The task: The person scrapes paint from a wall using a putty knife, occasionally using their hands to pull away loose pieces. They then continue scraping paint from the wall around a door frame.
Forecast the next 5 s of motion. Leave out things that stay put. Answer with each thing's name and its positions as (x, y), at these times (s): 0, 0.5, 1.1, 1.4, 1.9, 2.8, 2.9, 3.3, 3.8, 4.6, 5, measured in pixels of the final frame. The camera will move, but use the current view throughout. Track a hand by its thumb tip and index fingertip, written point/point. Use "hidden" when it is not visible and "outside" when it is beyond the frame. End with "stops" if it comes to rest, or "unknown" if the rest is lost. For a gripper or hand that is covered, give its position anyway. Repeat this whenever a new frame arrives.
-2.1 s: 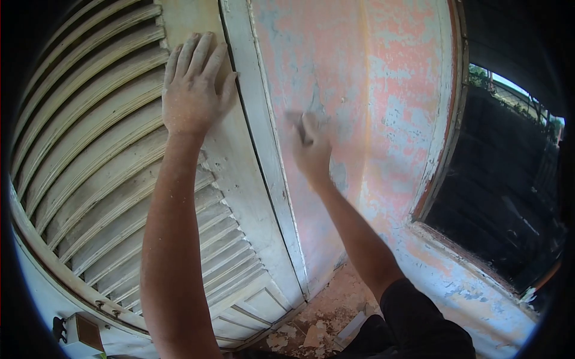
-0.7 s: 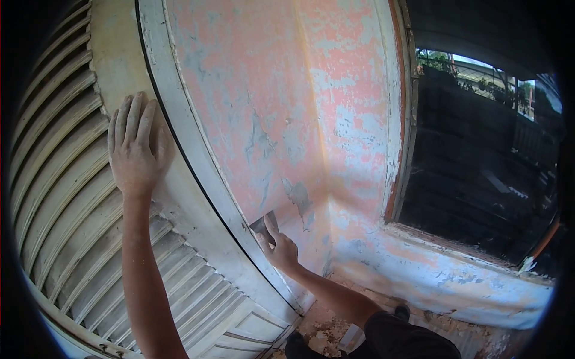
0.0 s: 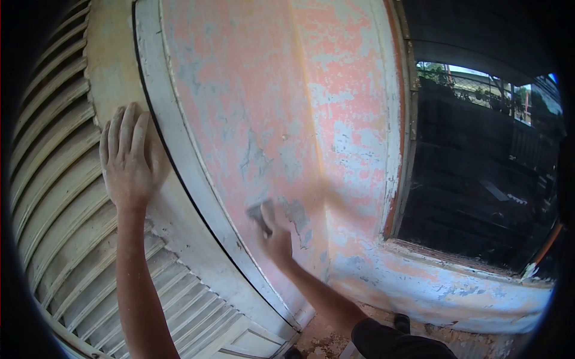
putty knife with yellow handle: (261, 220) (277, 203) (268, 262) (268, 262) (280, 217) (329, 322) (329, 311) (310, 239) (308, 171) (319, 169) (349, 209)
left hand: (144, 141)/(141, 111) (147, 141)/(142, 112) (150, 138)/(145, 111) (148, 136)/(145, 110) (149, 136)/(144, 108) (282, 281)/(279, 276) (299, 297)/(299, 293) (300, 287)/(298, 277) (323, 226)/(312, 221) (318, 219)/(313, 212) (335, 219)/(329, 208)
right hand: (258, 223)/(266, 206) (272, 206)/(278, 189) (260, 268)/(269, 253) (258, 266)/(269, 251) (276, 213)/(279, 217) (332, 311)/(331, 320) (332, 302)/(329, 311) (314, 239)/(308, 241) (305, 170)/(306, 169) (318, 157)/(318, 160) (344, 216)/(358, 198)

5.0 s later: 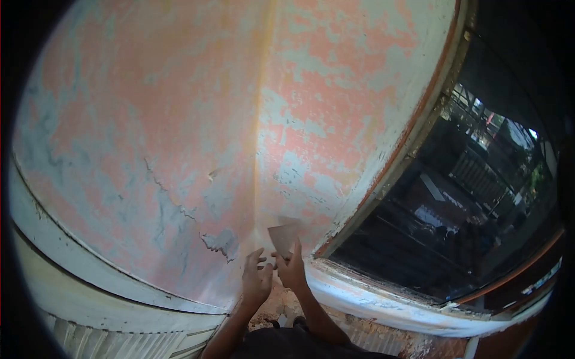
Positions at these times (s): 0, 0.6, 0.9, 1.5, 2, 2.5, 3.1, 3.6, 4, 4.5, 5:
putty knife with yellow handle: (285, 246) (309, 228) (298, 208) (273, 199) (265, 192) (270, 196) (268, 172) (276, 158) (281, 150) (275, 138) (248, 132)
left hand: (269, 266)/(263, 251) (311, 243)/(304, 223) (303, 223)/(295, 206) (275, 206)/(264, 187) (269, 202)/(258, 182) (273, 206)/(261, 188) (274, 188)/(261, 167) (278, 166)/(260, 143) (280, 157)/(264, 131) (275, 145)/(260, 118) (267, 147)/(253, 125)
right hand: (278, 254)/(296, 234) (309, 252)/(305, 239) (308, 228)/(300, 223) (279, 215)/(275, 209) (271, 208)/(269, 197) (275, 209)/(270, 200) (278, 187)/(271, 176) (288, 163)/(279, 156) (293, 152)/(285, 146) (287, 141)/(279, 134) (250, 157)/(249, 142)

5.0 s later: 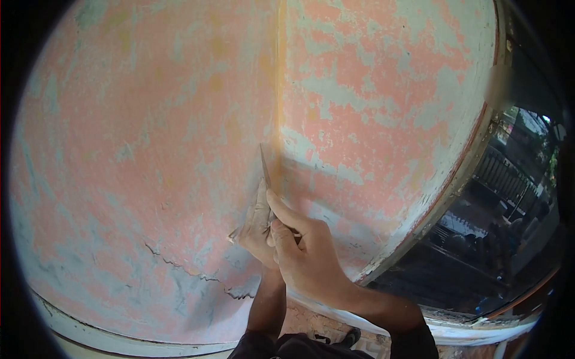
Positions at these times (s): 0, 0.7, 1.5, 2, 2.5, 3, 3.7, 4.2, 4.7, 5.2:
putty knife with yellow handle: (269, 187) (274, 167) (344, 278) (423, 351) outside outside outside outside outside (404, 356)
left hand: (294, 200)/(274, 174) (292, 187)/(273, 165) (352, 292)/(342, 279) (411, 338)/(424, 328) (422, 354)/(423, 351) (422, 348)/(423, 345) outside outside outside/(412, 358) (403, 338)/(400, 338)
right hand: (275, 225)/(271, 200) (275, 194)/(260, 193) (345, 304)/(346, 283) outside/(422, 351) outside outside outside outside outside outside

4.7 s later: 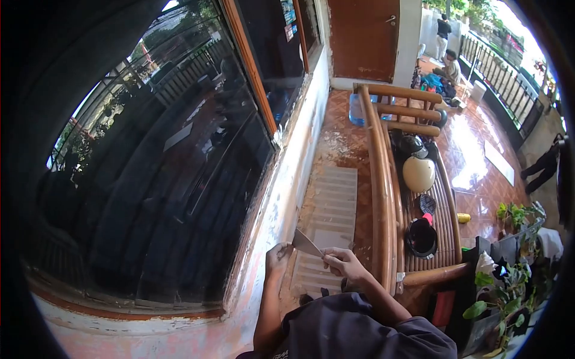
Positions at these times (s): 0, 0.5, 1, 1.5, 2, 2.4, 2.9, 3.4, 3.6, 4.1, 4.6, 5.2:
putty knife with yellow handle: (309, 247) (286, 257) (309, 230) (349, 184) (344, 166) (365, 140) (334, 135) (301, 131) (306, 130) (312, 125) (312, 132) (306, 138)
left hand: (292, 247)/(292, 245) (266, 260)/(267, 262) (292, 225)/(294, 228) (331, 186)/(332, 190) (319, 165)/(322, 169) (294, 149)/(297, 152) (302, 150)/(302, 154) (294, 135)/(294, 138) (306, 109)/(304, 106) (308, 112)/(302, 101) stops
right hand: (326, 257)/(318, 255) (297, 264)/(297, 255) (315, 242)/(317, 223) (350, 193)/(351, 181) (347, 175)/(347, 166) (366, 141)/(365, 140) (336, 134)/(333, 136) (303, 128)/(301, 131) (308, 129)/(306, 132) (314, 124)/(312, 126) (315, 131)/(312, 133) (308, 137)/(304, 141)

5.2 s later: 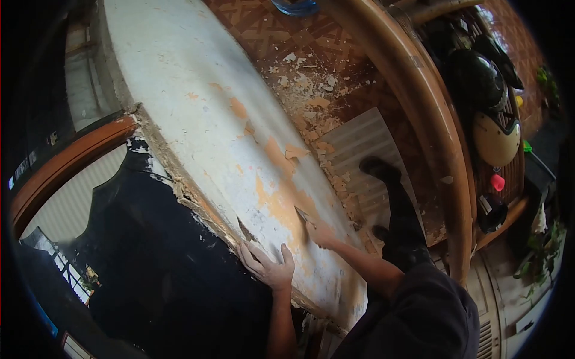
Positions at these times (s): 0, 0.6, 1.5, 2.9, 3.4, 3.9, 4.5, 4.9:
putty knife with yellow handle: (304, 217) (300, 179) (285, 156) (280, 160) (287, 217) (288, 191) (267, 182) (258, 131)
right hand: (308, 222)/(305, 221) (301, 181)/(298, 181) (289, 158)/(285, 158) (280, 162)/(279, 156) (295, 221)/(288, 211) (289, 193)/(290, 188) (269, 185)/(269, 177) (261, 135)/(265, 140)

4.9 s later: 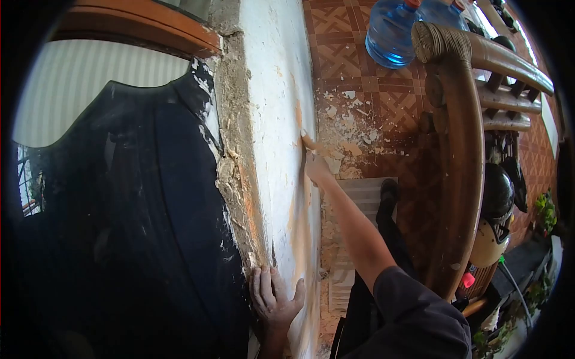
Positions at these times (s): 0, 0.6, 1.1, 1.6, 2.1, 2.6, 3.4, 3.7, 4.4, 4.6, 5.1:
putty knife with yellow handle: (306, 148) (304, 146) (298, 149) (299, 134) (292, 181) (295, 175) (294, 149) (299, 125) (310, 163) (304, 203) (307, 160)
right hand: (309, 153)/(306, 160) (309, 147)/(304, 154) (302, 153)/(301, 158) (303, 138)/(300, 149) (302, 190)/(297, 181) (301, 179)/(294, 172) (301, 156)/(293, 159) (304, 130)/(299, 145) (315, 168)/(307, 170) (314, 204)/(305, 196) (311, 169)/(306, 169)

